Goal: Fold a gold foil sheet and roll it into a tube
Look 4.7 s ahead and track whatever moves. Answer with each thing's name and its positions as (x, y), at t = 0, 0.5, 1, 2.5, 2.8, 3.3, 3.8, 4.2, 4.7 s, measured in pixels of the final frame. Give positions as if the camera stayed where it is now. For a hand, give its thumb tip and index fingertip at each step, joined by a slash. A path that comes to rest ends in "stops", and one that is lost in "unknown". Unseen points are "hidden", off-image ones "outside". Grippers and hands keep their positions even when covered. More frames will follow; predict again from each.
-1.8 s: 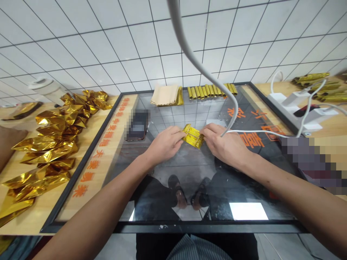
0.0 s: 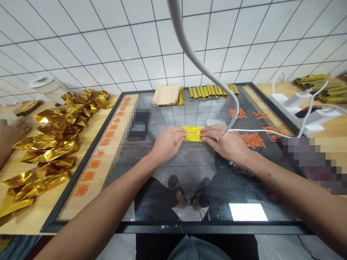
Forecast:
left hand: (183, 136)/(187, 138) (182, 137)/(189, 135) (181, 137)/(188, 133) (185, 141)/(185, 136) (184, 143)/(185, 138) (184, 143)/(186, 137) (184, 143)/(186, 139) (184, 142)/(187, 140) (195, 144)/(189, 139)
right hand: (204, 137)/(201, 137) (204, 138)/(198, 134) (204, 140)/(197, 134) stops

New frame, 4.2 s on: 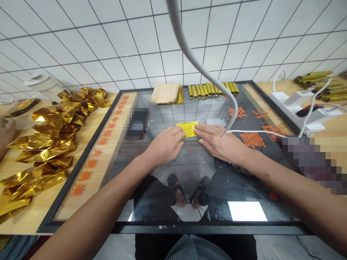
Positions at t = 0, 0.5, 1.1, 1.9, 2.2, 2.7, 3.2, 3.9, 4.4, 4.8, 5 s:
left hand: (183, 142)/(186, 140) (194, 143)/(188, 138) (197, 141)/(192, 133) stops
right hand: (201, 140)/(193, 133) (201, 140)/(194, 132) (204, 138)/(193, 133) (211, 137)/(194, 130) (210, 135)/(195, 128) (206, 130)/(197, 124) (206, 129)/(195, 123) (214, 137)/(199, 137) (211, 136)/(199, 136) (212, 133)/(199, 133) (208, 130)/(197, 128)

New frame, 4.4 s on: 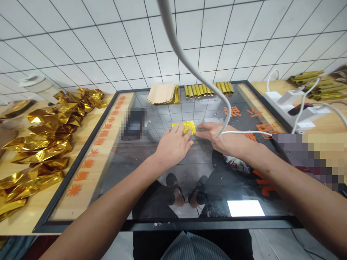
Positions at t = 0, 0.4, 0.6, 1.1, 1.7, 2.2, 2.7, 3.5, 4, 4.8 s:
right hand: (206, 135)/(195, 136) (207, 132)/(194, 133) (203, 130)/(193, 127) (203, 127)/(193, 124) (202, 127)/(193, 122) (201, 127)/(191, 122) (198, 126)/(188, 121) (203, 126)/(193, 124) (201, 126)/(188, 122) (208, 130)/(194, 129)

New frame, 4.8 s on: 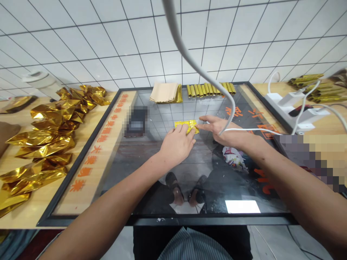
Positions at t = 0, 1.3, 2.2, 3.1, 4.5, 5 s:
left hand: (194, 140)/(193, 129) (194, 140)/(192, 130) (194, 140)/(192, 132) (179, 130)/(181, 131) (190, 139)/(181, 124) (191, 139)/(182, 124)
right hand: (210, 129)/(196, 128) (209, 130)/(194, 128) (196, 130)/(188, 126) (196, 130)/(187, 127) (194, 138)/(190, 125) (193, 138)/(191, 125)

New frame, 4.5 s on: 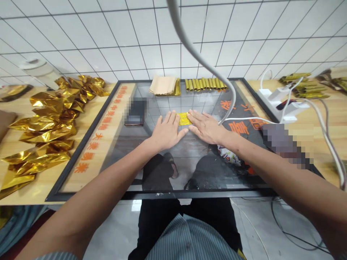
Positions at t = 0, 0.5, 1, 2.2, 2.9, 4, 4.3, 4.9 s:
left hand: (187, 128)/(179, 115) (188, 128)/(180, 116) (187, 129)/(179, 116) (182, 138)/(181, 127) (182, 139)/(180, 127) (182, 138)/(182, 128) (179, 129)/(181, 127) (177, 121)/(180, 121)
right hand: (190, 128)/(187, 116) (190, 128)/(188, 116) (189, 128)/(187, 117) (193, 129)/(187, 119) (190, 137)/(189, 122) (188, 136)/(188, 122) (188, 129)/(187, 125) (190, 122)/(187, 120)

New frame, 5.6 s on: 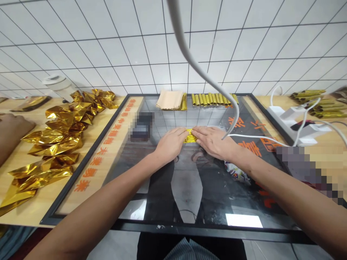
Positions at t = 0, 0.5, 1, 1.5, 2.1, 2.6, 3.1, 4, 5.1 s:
left hand: (183, 138)/(190, 134) (188, 139)/(198, 135) (191, 142)/(199, 138) (192, 144)/(198, 140) (192, 145)/(200, 141) (175, 131)/(181, 131) (183, 139)/(183, 140) (184, 142)/(186, 136) (184, 141)/(185, 138)
right hand: (199, 141)/(191, 134) (202, 137)/(194, 126) (206, 136)/(196, 130) (205, 137)/(195, 130) (203, 139)/(194, 130) (209, 138)/(196, 135) (207, 138)/(195, 137) (205, 138)/(194, 137) (200, 139)/(197, 136)

